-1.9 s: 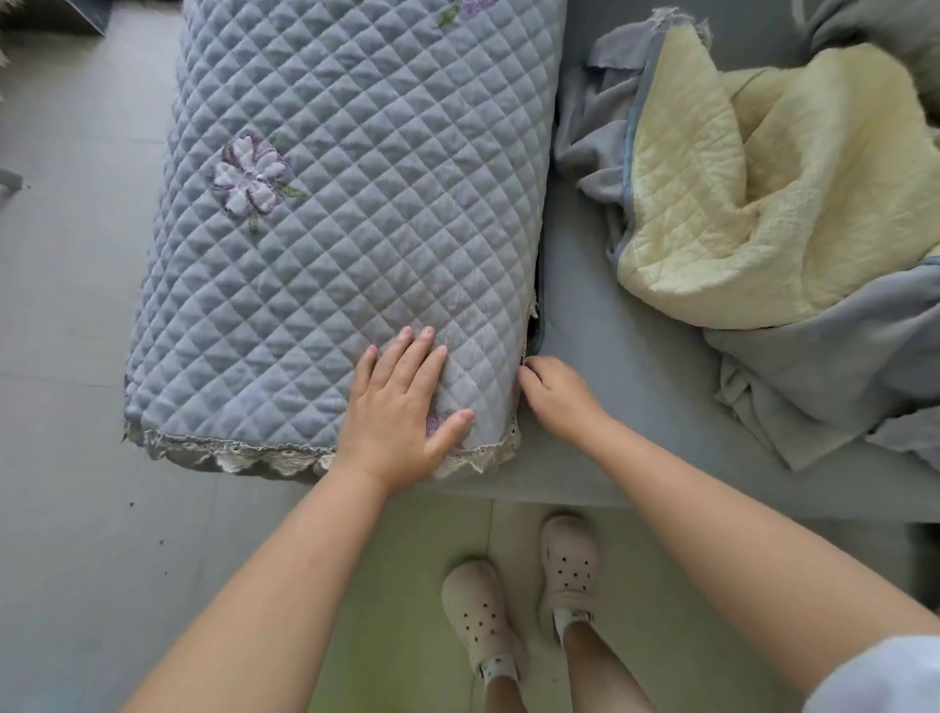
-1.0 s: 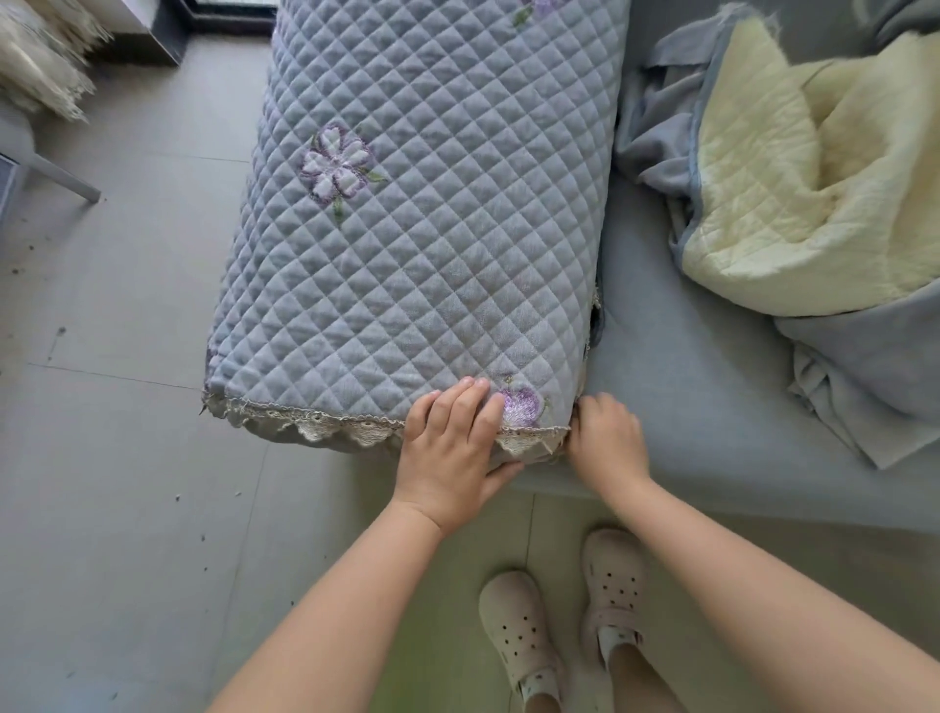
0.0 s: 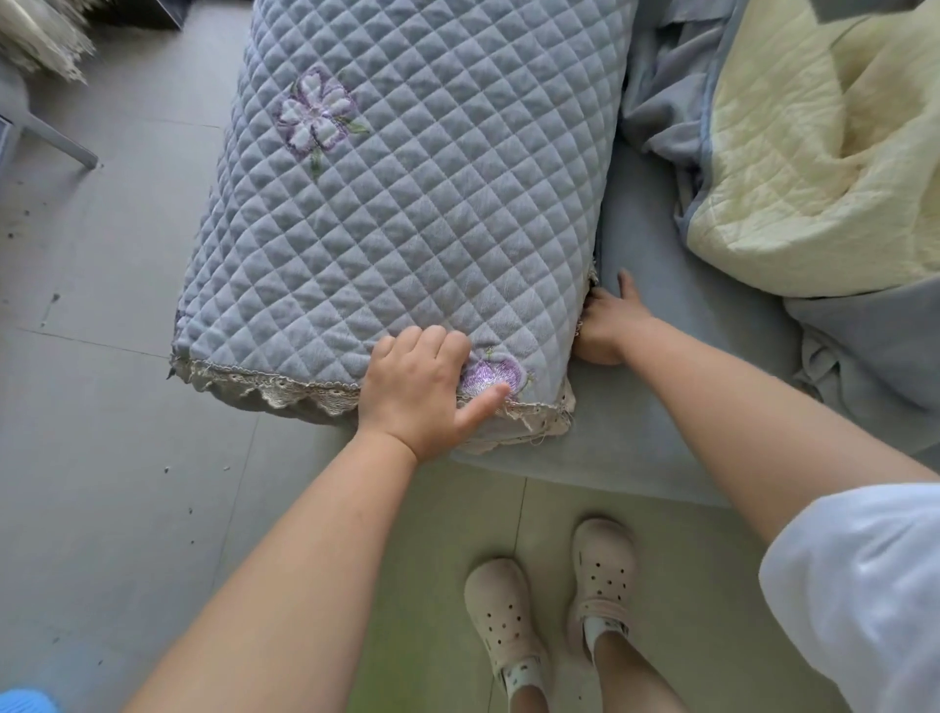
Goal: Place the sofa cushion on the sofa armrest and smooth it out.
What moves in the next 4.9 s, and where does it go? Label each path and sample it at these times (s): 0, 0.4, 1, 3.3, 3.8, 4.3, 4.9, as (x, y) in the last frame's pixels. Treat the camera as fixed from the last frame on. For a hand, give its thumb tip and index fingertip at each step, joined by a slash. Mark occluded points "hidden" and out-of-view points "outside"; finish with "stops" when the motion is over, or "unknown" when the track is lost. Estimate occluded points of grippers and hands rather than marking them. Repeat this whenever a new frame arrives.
gray sofa seat cushion: (734, 316) (744, 318) (737, 315) (782, 454) (781, 430) (810, 417) outside
left hand: (501, 376)/(449, 374) (491, 376)/(445, 371) (532, 468)/(506, 485) (406, 416)/(442, 396) (502, 483)/(518, 489) (533, 503)/(552, 521) (612, 342)/(661, 389)
right hand: (553, 333)/(546, 293) (554, 339)/(540, 295) (558, 332)/(551, 300) (618, 440)/(622, 450) (610, 431)/(620, 443) (623, 391)/(670, 441) unknown

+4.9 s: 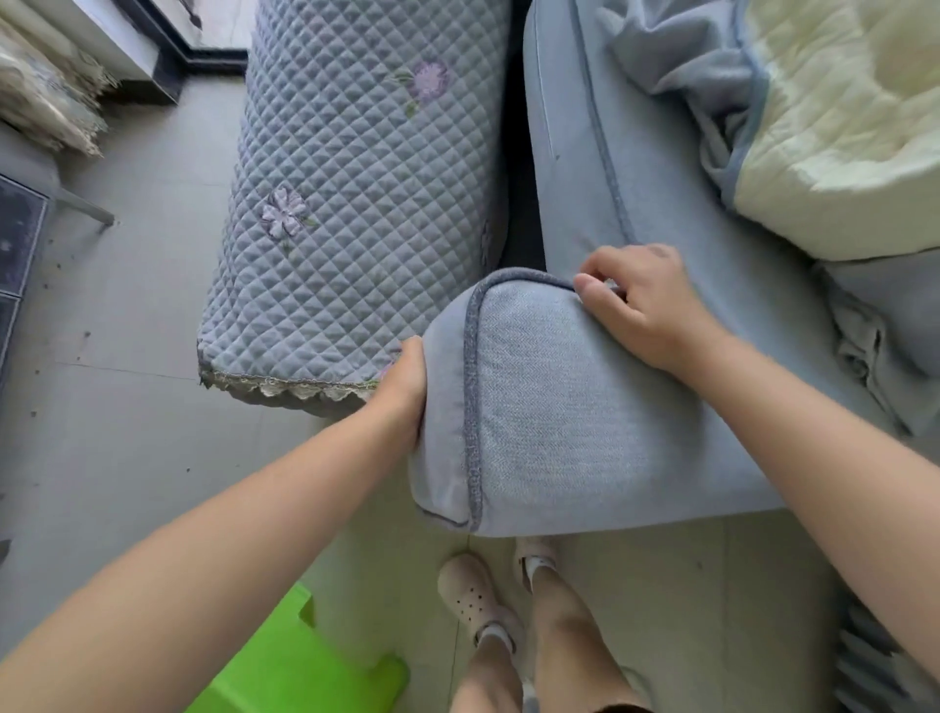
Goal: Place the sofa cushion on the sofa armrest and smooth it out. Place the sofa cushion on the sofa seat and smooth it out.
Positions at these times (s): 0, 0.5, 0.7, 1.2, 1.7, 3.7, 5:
gray sofa seat cushion: (749, 301) (637, 204) (573, 211) (602, 207) stops
gray quilted seat cover with yellow lining: (837, 162) (837, 162) (837, 162) (837, 162) outside hidden (714, 52)
left hand: (431, 347)/(434, 367) (338, 185)/(360, 203) (330, 189)/(347, 210) (363, 133)/(370, 164) (513, 51)/(503, 70) unknown
right hand: (577, 275)/(574, 294) (449, 101)/(475, 148) (405, 133)/(419, 168) (461, 110)/(473, 120) (621, 23)/(630, 29) unknown

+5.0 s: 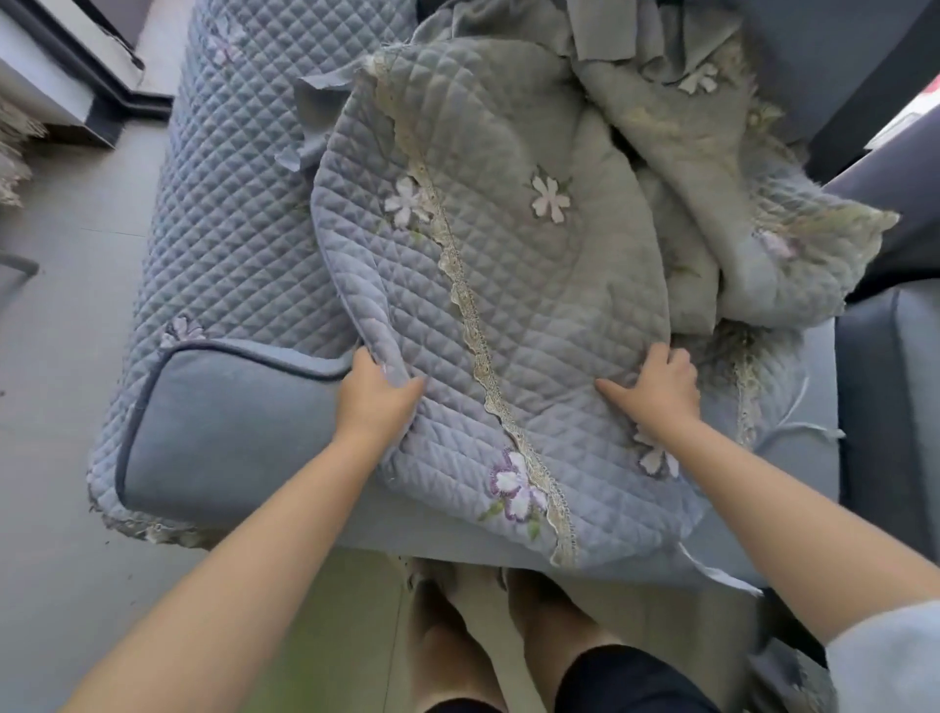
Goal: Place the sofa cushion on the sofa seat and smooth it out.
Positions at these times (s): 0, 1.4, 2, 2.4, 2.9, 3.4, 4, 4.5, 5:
gray quilted seat cover with yellow lining: (573, 279) (572, 166) (623, 230) (580, 271) (670, 336) (664, 362) (675, 326) (750, 282) (632, 188)
left hand: (417, 374)/(386, 362) (380, 279)/(367, 251) (474, 319)/(519, 228) (450, 425)/(484, 393) (432, 340)/(420, 325) (441, 331)/(443, 333) (511, 279)/(481, 266) (610, 210)/(601, 232) (393, 307)/(421, 299)
right hand: (598, 377)/(654, 348) (540, 268)/(550, 280) (700, 445)/(683, 419) (580, 375)/(570, 383) (851, 535)/(840, 516) (607, 366)/(584, 298) (769, 262)/(807, 203) outside/(926, 105) (678, 148)/(671, 133)

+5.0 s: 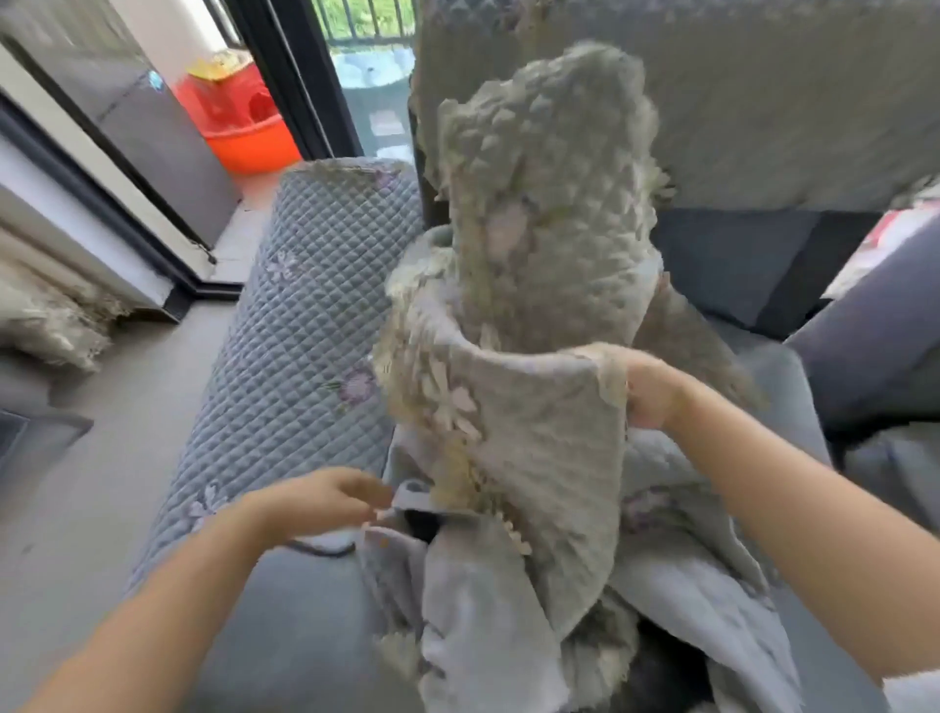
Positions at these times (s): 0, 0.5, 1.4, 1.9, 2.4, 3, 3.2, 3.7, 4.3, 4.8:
gray quilted seat cover with yellow lining: (551, 426) (539, 548) (572, 532) (710, 337) (594, 452) (585, 464) (592, 462) (564, 468) (488, 509) (485, 500)
left hand: (384, 500)/(409, 487) (398, 435)/(374, 456) (425, 459)/(410, 481) (529, 203)/(491, 281) (452, 461)/(429, 499) (410, 506)/(418, 497) (446, 480)/(481, 479) (381, 552)/(364, 508) outside/(301, 707) (273, 581)/(332, 590)
right hand: (567, 416)/(566, 397) (577, 575)/(488, 590) (715, 546)/(714, 533) (924, 96)/(860, 26) (692, 463)/(695, 455) (553, 549)/(586, 574) (637, 478)/(606, 479) (578, 508)/(602, 531) (527, 592)/(523, 528) (350, 619)/(379, 558)

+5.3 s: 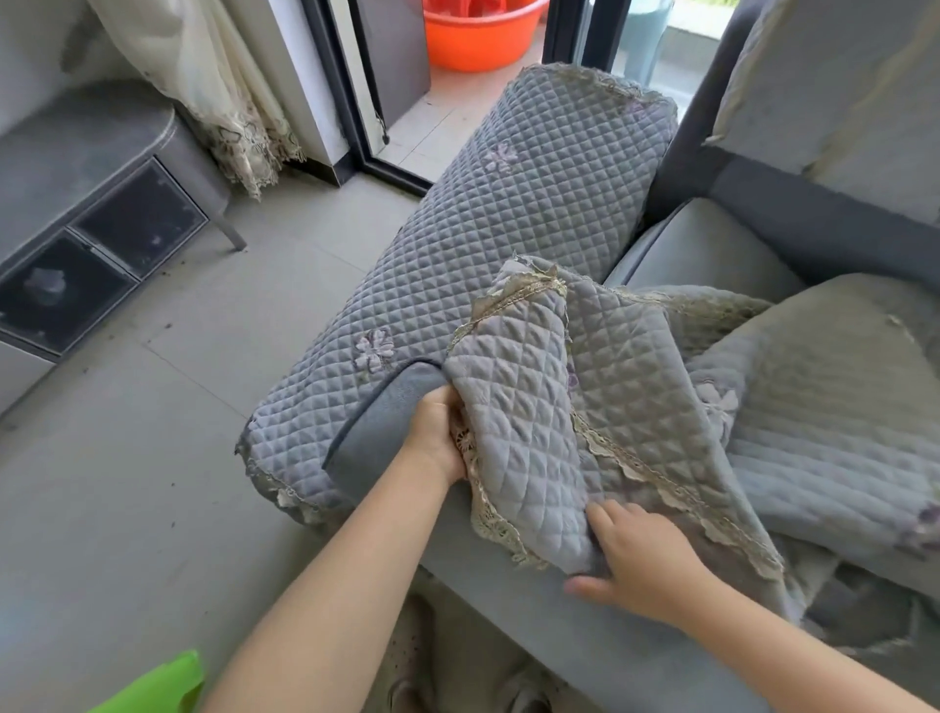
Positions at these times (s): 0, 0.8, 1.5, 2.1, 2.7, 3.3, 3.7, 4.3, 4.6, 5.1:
gray quilted seat cover with yellow lining: (690, 434) (556, 459) (505, 470) (500, 457) (546, 498) (479, 435) (521, 453) (523, 439) (493, 441) (538, 452)
left hand: (476, 385)/(515, 384) (311, 444)/(312, 460) (335, 424)/(353, 438) (374, 453)/(365, 450) (380, 489)/(407, 486) (231, 419)/(272, 454) (282, 441)/(299, 462) (311, 470)/(316, 482) (282, 414)/(297, 434) (313, 440)/(296, 467)
right hand: (566, 585)/(585, 530) (398, 668)/(430, 590) (456, 346)/(418, 300) (465, 514)/(436, 496) (492, 472)/(486, 490) (381, 273)/(381, 267) (414, 314)/(419, 330) (417, 372)/(442, 354) (421, 525)/(485, 515) (445, 614)/(446, 605)

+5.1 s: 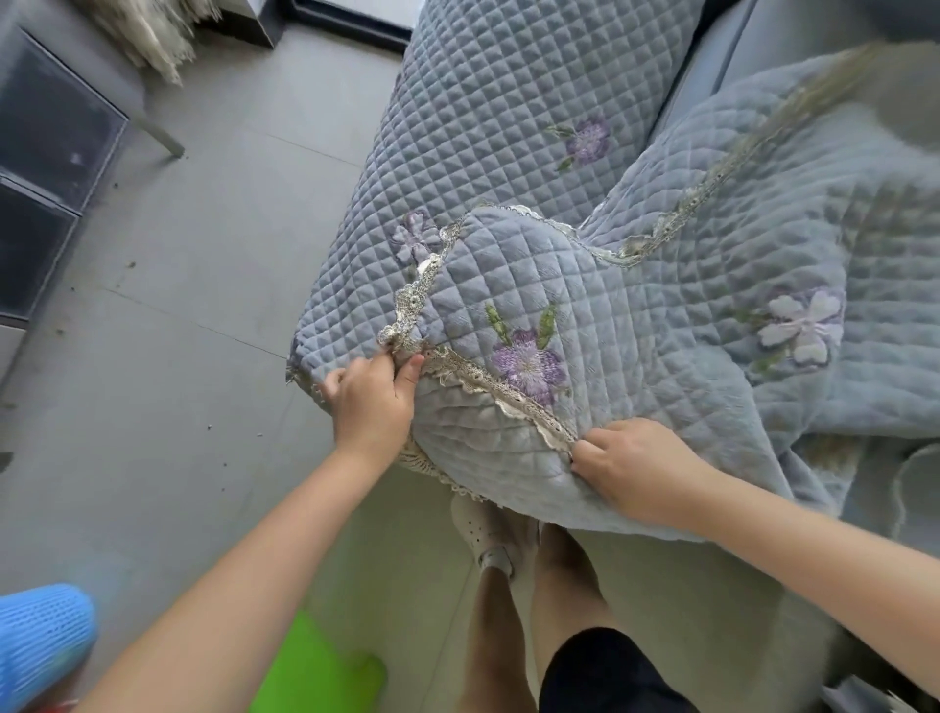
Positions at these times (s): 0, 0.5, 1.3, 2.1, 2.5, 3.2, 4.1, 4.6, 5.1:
gray quilted seat cover with yellow lining: (690, 309) (689, 333) (717, 322) (707, 330) (739, 326) (815, 335) (884, 398) (935, 438) (834, 398)
left hand: (413, 346)/(396, 379) (415, 393)/(403, 399) (490, 306)/(447, 257) (528, 326)/(506, 294) (545, 359)/(556, 306) (682, 520)/(760, 423) (751, 599)/(747, 575) (831, 600)/(809, 559) (806, 603)/(777, 559)
right hand: (594, 490)/(600, 482) (571, 480)/(576, 499) (594, 239)/(596, 261) (615, 231)/(621, 241) (858, 374)/(843, 381) (817, 466)/(788, 437) outside/(904, 617) outside outside

